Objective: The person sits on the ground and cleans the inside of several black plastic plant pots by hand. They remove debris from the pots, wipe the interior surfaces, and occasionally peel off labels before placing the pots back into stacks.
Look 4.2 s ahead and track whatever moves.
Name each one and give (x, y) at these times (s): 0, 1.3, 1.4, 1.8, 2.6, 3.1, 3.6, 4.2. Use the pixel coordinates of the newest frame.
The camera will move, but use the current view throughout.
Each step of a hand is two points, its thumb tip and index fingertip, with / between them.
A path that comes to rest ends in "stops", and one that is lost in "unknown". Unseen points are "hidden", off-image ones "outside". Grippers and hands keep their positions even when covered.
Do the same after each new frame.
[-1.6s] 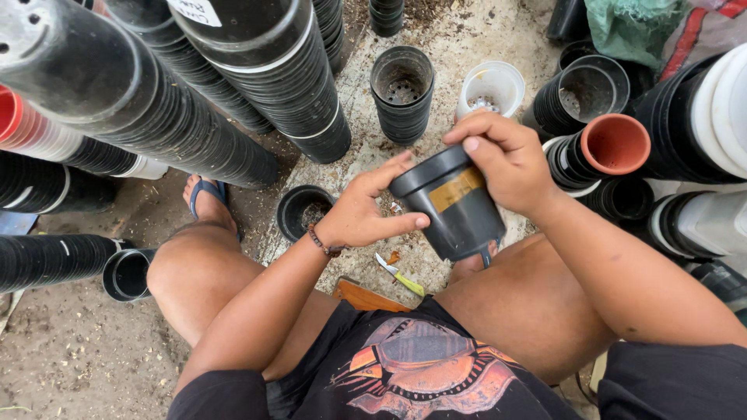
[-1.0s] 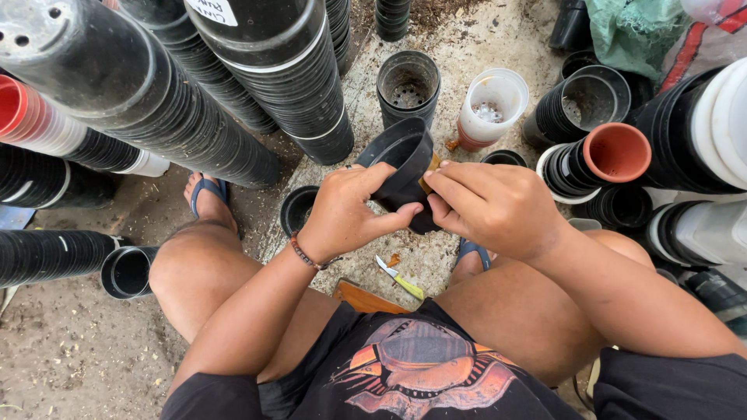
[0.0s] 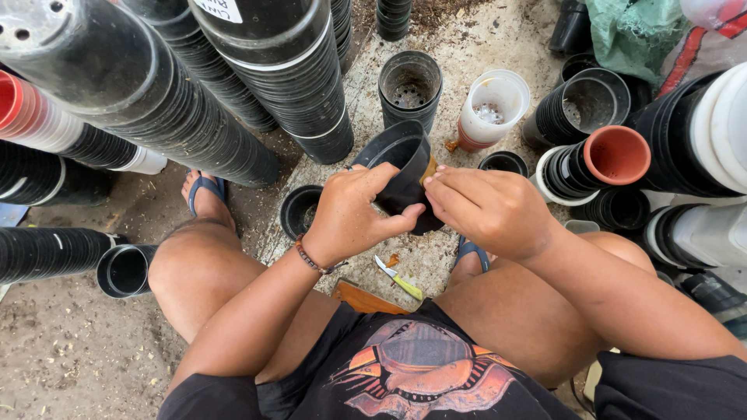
black plastic plant pot: (402, 174) (406, 183) (405, 187) (408, 192) (411, 189) (413, 189) (404, 206) (384, 209)
strip of brown tape: (430, 170) (430, 176) (429, 179) (427, 193) (426, 187) (431, 179) (441, 173) (433, 177)
left hand: (417, 211)/(399, 185) (419, 217)/(403, 179) (419, 217)/(401, 181) (418, 224)/(407, 183) (415, 219)/(401, 185) (407, 223)/(392, 192) (378, 228)/(379, 192) (354, 201)/(362, 168)
right hand: (433, 203)/(433, 187) (438, 196)/(436, 188) (436, 200)/(438, 193) (439, 200)/(443, 193) (437, 202)/(437, 174) (451, 170)/(452, 164) (475, 150)/(468, 151) (459, 191)/(459, 148)

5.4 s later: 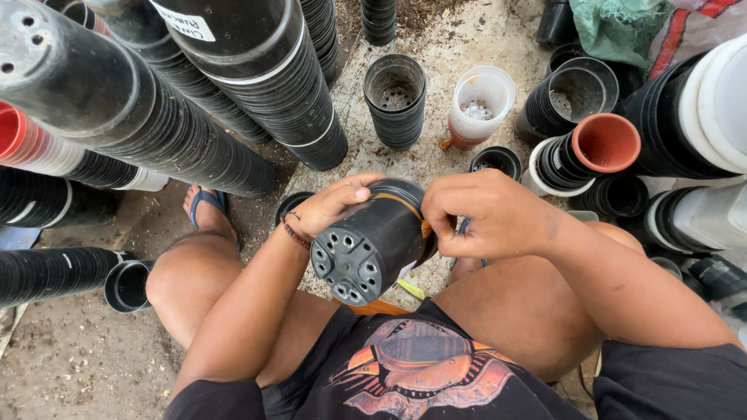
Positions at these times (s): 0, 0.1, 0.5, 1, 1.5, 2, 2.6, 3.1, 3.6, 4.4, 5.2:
black plastic plant pot: (373, 238) (371, 240) (372, 234) (383, 174) (375, 194) (370, 196) (374, 201) (376, 201) (333, 213) (362, 189) (365, 188)
strip of brown tape: (424, 225) (425, 231) (421, 237) (432, 185) (425, 210) (475, 203) hidden hidden (459, 219) (469, 178) hidden
white sticker label: (406, 270) (403, 273) (367, 258) (372, 159) (358, 182) (356, 184) (366, 187) (367, 186) (300, 194) (352, 188) hidden
left hand: (366, 190)/(403, 185) (372, 191)/(404, 191) (386, 205)/(407, 200) (340, 194)/(363, 126) (350, 214)/(365, 124) (349, 219)/(365, 125) (358, 223)/(378, 135) (353, 218)/(383, 137) (275, 226)/(379, 140) (336, 189)/(343, 114) (372, 229)/(340, 140)
right hand: (441, 239)/(448, 230) (438, 238)/(445, 232) (436, 238)/(444, 230) (442, 190)/(450, 179) (442, 214)/(446, 203) (446, 208)/(458, 204) (430, 247)/(421, 236) (427, 256)/(429, 249) (453, 232)/(463, 217) (452, 160)/(469, 155) (432, 181)/(455, 182)

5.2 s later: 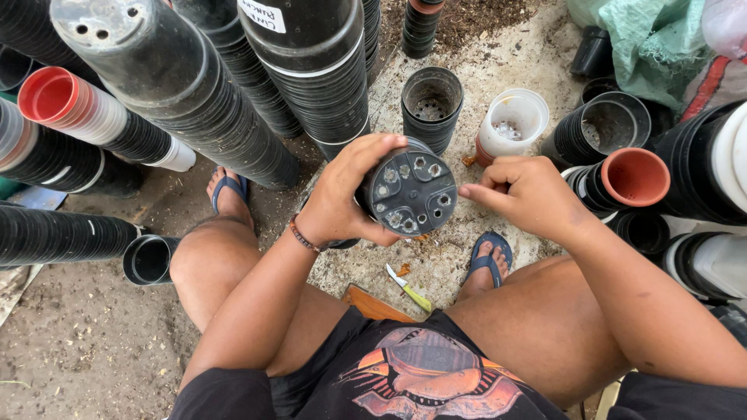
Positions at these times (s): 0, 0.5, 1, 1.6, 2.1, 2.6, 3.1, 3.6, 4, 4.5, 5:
black plastic plant pot: (407, 190) (409, 195) (409, 196) (412, 196) (416, 187) (446, 187) (459, 181) (457, 182) (455, 197) (429, 184) (410, 170)
white sticker label: hidden hidden hidden hidden (419, 202) (443, 197) (448, 203) (448, 205) (450, 224) (439, 210) (435, 200)
left hand: (404, 231)/(393, 141) (404, 242)/(406, 156) (405, 247)/(406, 159) (406, 236)/(405, 153) (387, 178)/(396, 123) (417, 224)/(406, 143) (451, 235)/(402, 164) (454, 236)/(413, 166) (450, 214)/(424, 166) (417, 188)/(418, 165) (410, 195)/(394, 156)
right hand: (466, 194)/(488, 198) (465, 222)/(464, 200) (469, 216)/(468, 210) (466, 226)/(468, 214) (458, 218)/(459, 165) (458, 216)/(458, 168) (476, 201)/(482, 148) (475, 203)/(473, 153) (464, 211)/(447, 172) (469, 191)/(482, 157) (446, 216)/(455, 207)

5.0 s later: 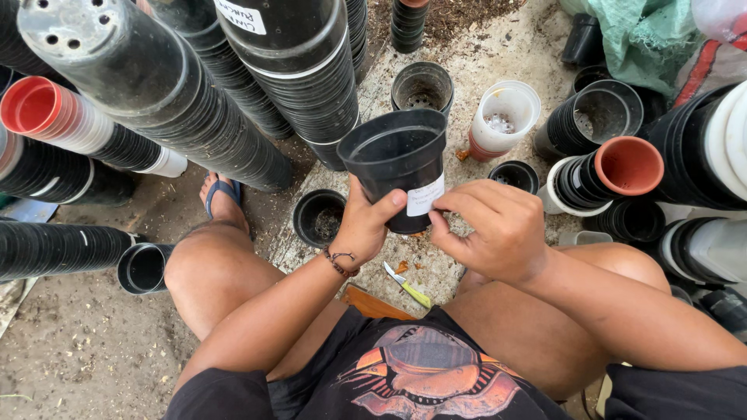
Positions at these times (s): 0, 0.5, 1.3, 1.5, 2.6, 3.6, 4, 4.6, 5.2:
black plastic plant pot: (398, 167) (387, 158) (387, 157) (385, 155) (385, 157) (388, 157) (392, 159) (398, 164) (399, 168)
white sticker label: (425, 196) (427, 187) (430, 178) (428, 178) (427, 181) (431, 182) stops
left hand: (399, 192)/(382, 154) (410, 195)/(365, 157) (416, 186)/(367, 151) (412, 185)/(364, 148) (405, 181)/(367, 149) (411, 189)/(367, 151) (410, 192)/(372, 151) (408, 189)/(381, 153) (408, 188)/(381, 154)
right hand: (434, 212)/(443, 203) (429, 201)/(441, 190) (430, 191)/(438, 193) (430, 191)/(437, 191) (428, 204)/(439, 189) (433, 202)/(439, 199) (438, 198)/(443, 194) (443, 203)/(449, 196) (437, 206)/(444, 199)

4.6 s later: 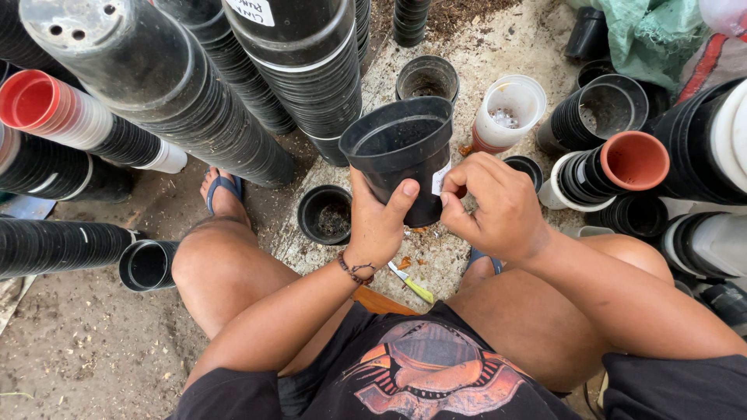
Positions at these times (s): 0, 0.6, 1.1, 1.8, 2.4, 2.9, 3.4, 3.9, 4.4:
black plastic plant pot: (402, 157) (402, 161) (402, 161) (400, 162) (397, 159) (394, 158) (394, 158) (391, 157) (385, 151)
left hand: (412, 183)/(384, 147) (411, 182)/(384, 148) (411, 185)/(385, 150) (408, 182)/(383, 150) (414, 190)/(379, 150) (412, 193)/(377, 153) (415, 198)/(377, 156) (410, 198)/(373, 155) (400, 196)/(366, 152)
right hand: (448, 196)/(454, 190) (441, 200)/(449, 192) (443, 196)/(452, 189) (446, 200)/(452, 183) (442, 193)/(449, 185) (441, 198)/(450, 182) (441, 192)/(449, 187) (442, 187)/(451, 183) (446, 178)/(451, 178)

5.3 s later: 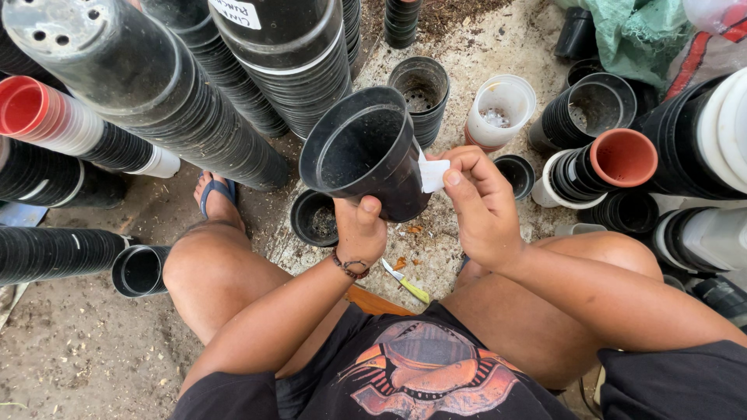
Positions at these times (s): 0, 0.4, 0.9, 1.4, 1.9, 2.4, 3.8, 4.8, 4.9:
black plastic plant pot: (366, 153) (370, 155) (380, 159) (377, 172) (384, 188) (378, 202) (394, 222) (400, 229) (400, 231)
white sticker label: (431, 173) (433, 177) (441, 173) (444, 175) (446, 174) (442, 187) (450, 198) (450, 204) (451, 205)
left hand: (371, 201)/(367, 157) (378, 210)/(387, 173) (392, 228)/(384, 177) (394, 240)/(380, 171) (402, 233)/(372, 144) (397, 231)/(375, 147) (385, 234)/(361, 196) (377, 244)/(366, 219) (376, 245)/(366, 221)
right hand: (451, 173)/(443, 177) (439, 195)/(443, 160) (440, 191)/(449, 184) (454, 182)/(461, 181) (453, 196)/(460, 195) (449, 222)/(452, 198) (459, 211)/(466, 210) stops

